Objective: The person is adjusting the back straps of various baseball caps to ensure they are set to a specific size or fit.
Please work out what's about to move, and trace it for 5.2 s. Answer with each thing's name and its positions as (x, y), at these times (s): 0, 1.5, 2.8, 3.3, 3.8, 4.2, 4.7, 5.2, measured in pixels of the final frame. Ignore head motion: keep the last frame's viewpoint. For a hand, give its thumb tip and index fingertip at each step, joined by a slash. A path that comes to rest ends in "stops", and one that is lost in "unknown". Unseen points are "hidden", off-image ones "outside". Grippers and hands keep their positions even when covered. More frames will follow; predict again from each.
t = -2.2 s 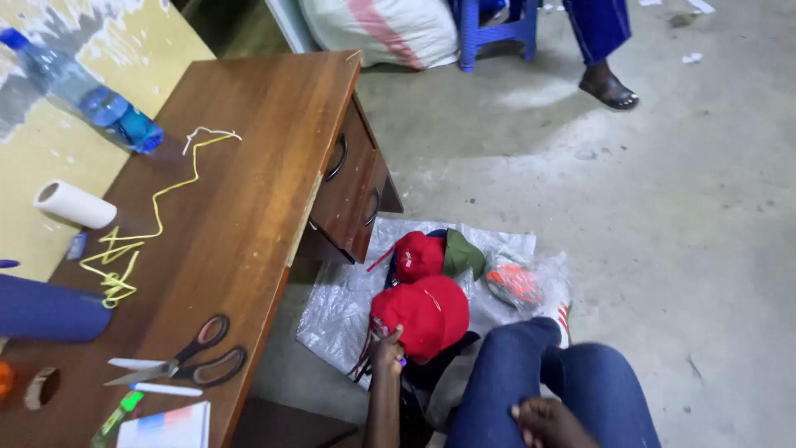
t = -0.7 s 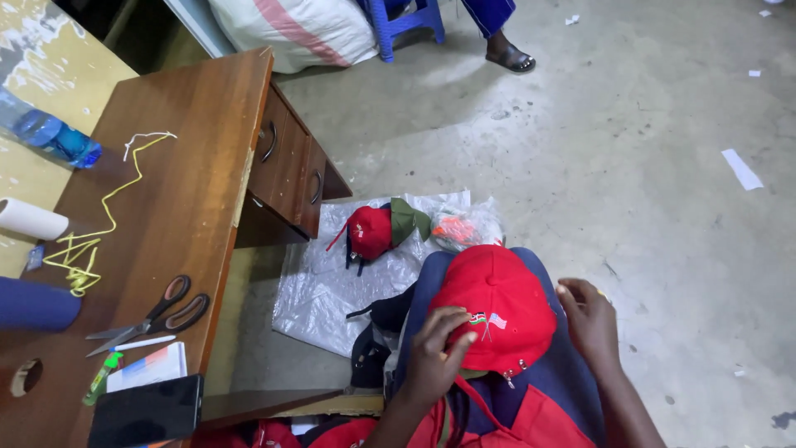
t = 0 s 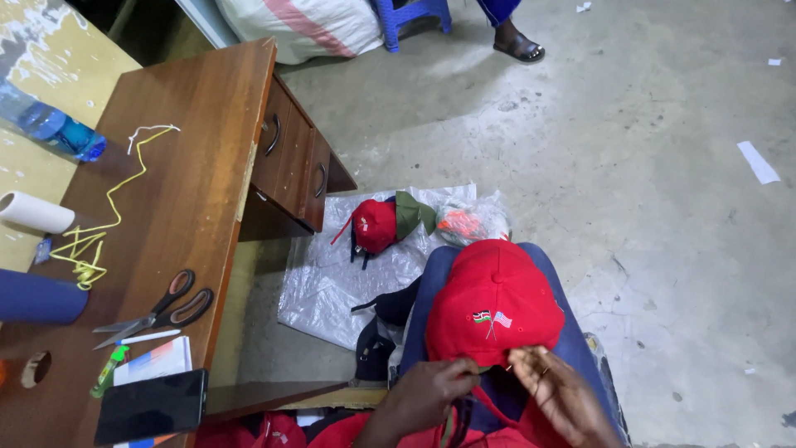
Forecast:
red baseball cap with flag embroidery: (495, 305) (499, 298) (502, 297) (503, 298) (496, 303) (490, 272) (479, 269) (479, 274)
small purple thread snips: hidden (466, 341) (476, 343) (486, 339) hidden hidden hidden hidden
left hand: (449, 396)/(477, 382) (477, 348)/(477, 314) (485, 347)/(479, 315) (482, 347)/(490, 324) (504, 403)/(518, 388) (413, 327)/(417, 322) (473, 338)/(475, 333) (476, 343)/(475, 353)
right hand: (542, 351)/(527, 351) (513, 326)/(491, 312) (510, 342)/(499, 314) (510, 341)/(502, 310) (531, 308)/(513, 290) (548, 286)/(553, 286) (515, 305)/(509, 318) (509, 311)/(506, 319)

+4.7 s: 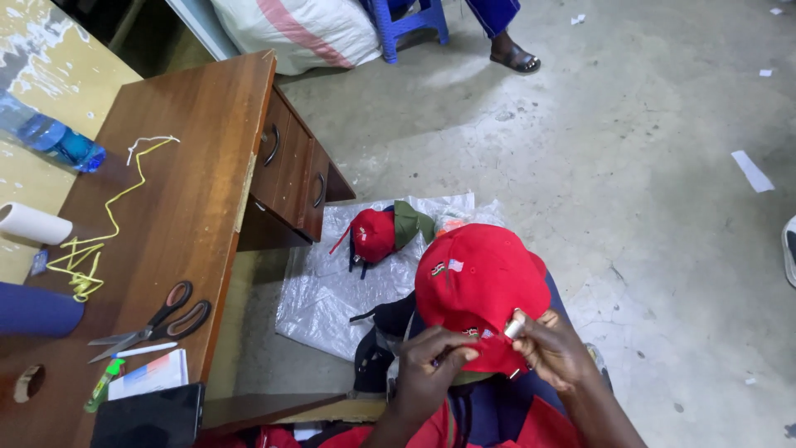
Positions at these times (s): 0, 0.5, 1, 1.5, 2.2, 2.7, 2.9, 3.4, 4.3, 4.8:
left hand: (475, 348)/(476, 343) (477, 353)/(476, 364) (481, 340)/(480, 342) (485, 334)/(484, 336) (486, 333)/(481, 344) (483, 346)/(482, 353) (485, 341)/(481, 360) (494, 343)/(484, 339) (481, 350)/(474, 357) (471, 355)/(458, 362)
right hand: (515, 314)/(510, 328) (510, 320)/(507, 328) (499, 315)/(497, 318) (502, 319)/(510, 332) (497, 324)/(498, 329) (491, 330)/(504, 343) (493, 329)/(493, 319) (497, 330)/(504, 326) (510, 336)/(498, 303) (486, 355)/(490, 349)

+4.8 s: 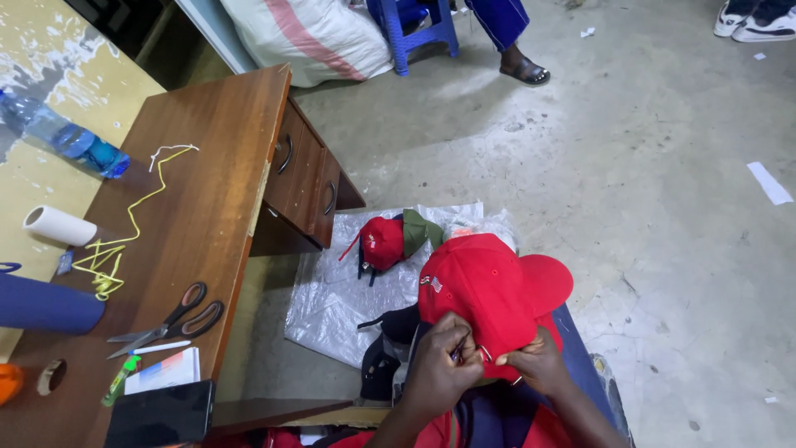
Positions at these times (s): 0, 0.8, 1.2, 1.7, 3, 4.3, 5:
red baseball cap with flag embroidery: (490, 294) (490, 289) (450, 293) hidden (362, 358) stops
red baseball cap with flag embroidery: (499, 352) (499, 352) (499, 352) (499, 352) (482, 293) (472, 273) (475, 264)
left hand: (475, 357)/(462, 363) (481, 338)/(473, 314) (436, 356)/(428, 357) unknown
right hand: (492, 359)/(495, 354) (502, 334)/(496, 329) (508, 329)/(498, 317) (484, 393)/(483, 395) (543, 355)/(538, 353) (527, 304)/(529, 296) (518, 326)/(532, 327)

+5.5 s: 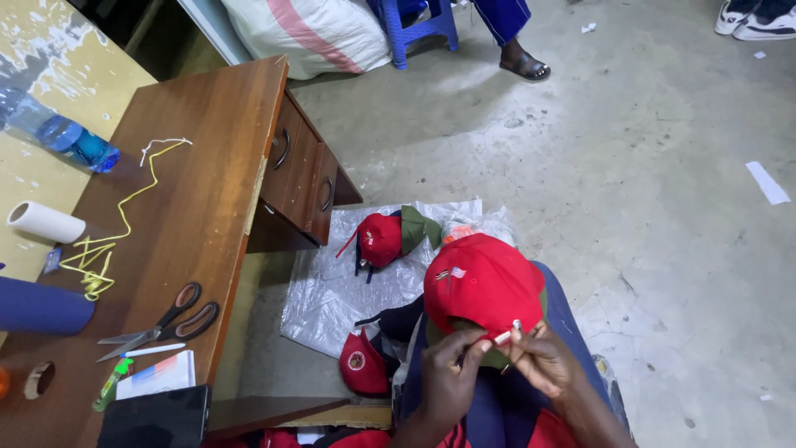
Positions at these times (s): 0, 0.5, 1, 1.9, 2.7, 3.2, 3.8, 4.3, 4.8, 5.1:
left hand: (487, 340)/(487, 341) (487, 341)/(486, 352) (491, 338)/(488, 353) (495, 343)/(494, 356) (492, 350)/(488, 365) (493, 351)/(489, 357) (506, 357)/(503, 359) (489, 356)/(480, 361) (480, 357)/(466, 368) (494, 350)/(477, 358)
right hand: (507, 335)/(506, 311) (515, 324)/(520, 315) (512, 333)/(509, 313) (505, 340)/(508, 333) (500, 341)/(500, 338) (500, 342)/(501, 333) (493, 356)/(491, 347) (507, 347)/(500, 329) (487, 377)/(495, 366) (485, 368)/(495, 359)

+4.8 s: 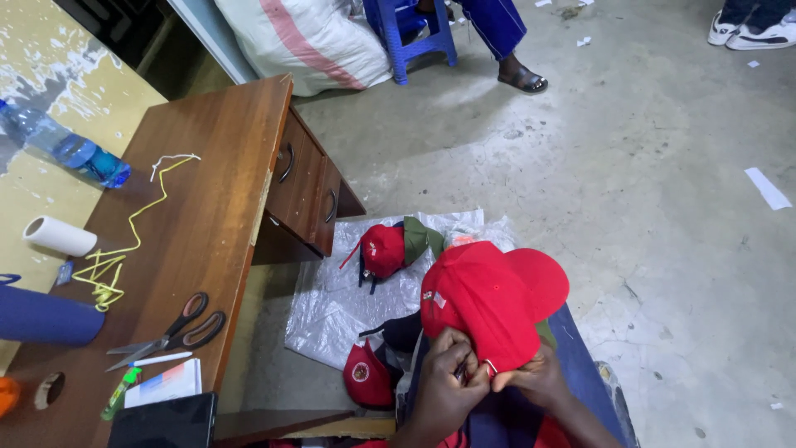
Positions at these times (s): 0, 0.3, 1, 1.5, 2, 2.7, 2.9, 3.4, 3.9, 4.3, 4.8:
red baseball cap with flag embroidery: (490, 300) (498, 296) (506, 291) (496, 291) (488, 296) outside (306, 442) (330, 364) stops
olive green baseball cap: (542, 333) (542, 333) (542, 333) (542, 333) (542, 333) (487, 316) (491, 310) (492, 304) (494, 306) (507, 307) (511, 311)
left hand: (481, 364)/(468, 376) (495, 357)/(479, 365) (483, 356)/(484, 334) (481, 345)/(486, 329) (490, 353)/(479, 355) (313, 444)/(313, 440) (395, 431)/(402, 422) (465, 356)/(464, 363) (464, 332)/(462, 345) (492, 359)/(473, 360) (501, 351)/(500, 370)
right hand: (489, 385)/(497, 374) (487, 377)/(497, 367) (500, 349)/(503, 352) (507, 345)/(497, 332) (499, 345)/(505, 350) (503, 338)/(519, 340) (484, 370)/(485, 386) (509, 351)/(495, 355) (494, 345)/(477, 348) (502, 343)/(502, 321) (512, 343)/(511, 331)

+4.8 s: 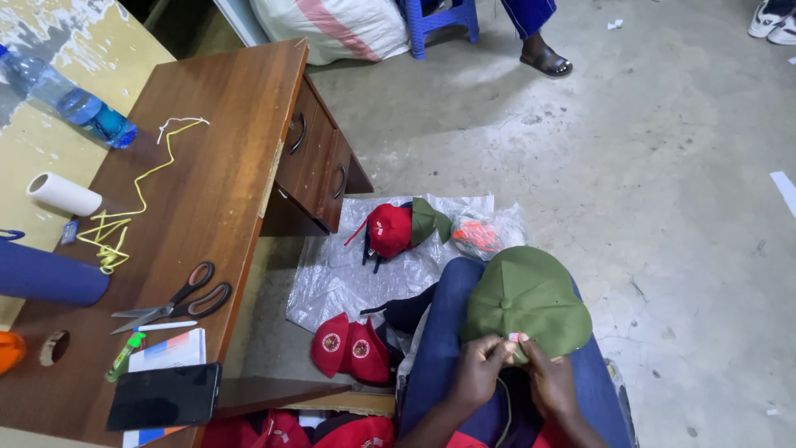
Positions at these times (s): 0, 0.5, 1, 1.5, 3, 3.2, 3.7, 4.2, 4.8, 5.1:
olive green baseball cap: (525, 305) (529, 306) (534, 317) (536, 321) (534, 323) (534, 321) (534, 334) (533, 337) stops
small purple thread snips: hidden hidden (507, 368) (500, 369) (504, 361) (506, 359) (487, 362) stops
left hand: (513, 345)/(510, 364) (444, 343)/(429, 313) (511, 375)/(506, 342) (502, 374)/(502, 349) (505, 369)/(504, 343) (503, 365)/(506, 343) (490, 374)/(510, 356) (498, 381)/(510, 359) (508, 379)/(512, 357) (509, 379)/(513, 362)
right hand: (523, 338)/(522, 325) (520, 337)/(523, 317) (551, 343)/(543, 324) (552, 344)/(538, 339) (535, 351)/(535, 327) (539, 347)/(532, 326) (546, 356)/(529, 333) (548, 362)/(528, 344) (544, 362)/(527, 343) (536, 365)/(523, 345)

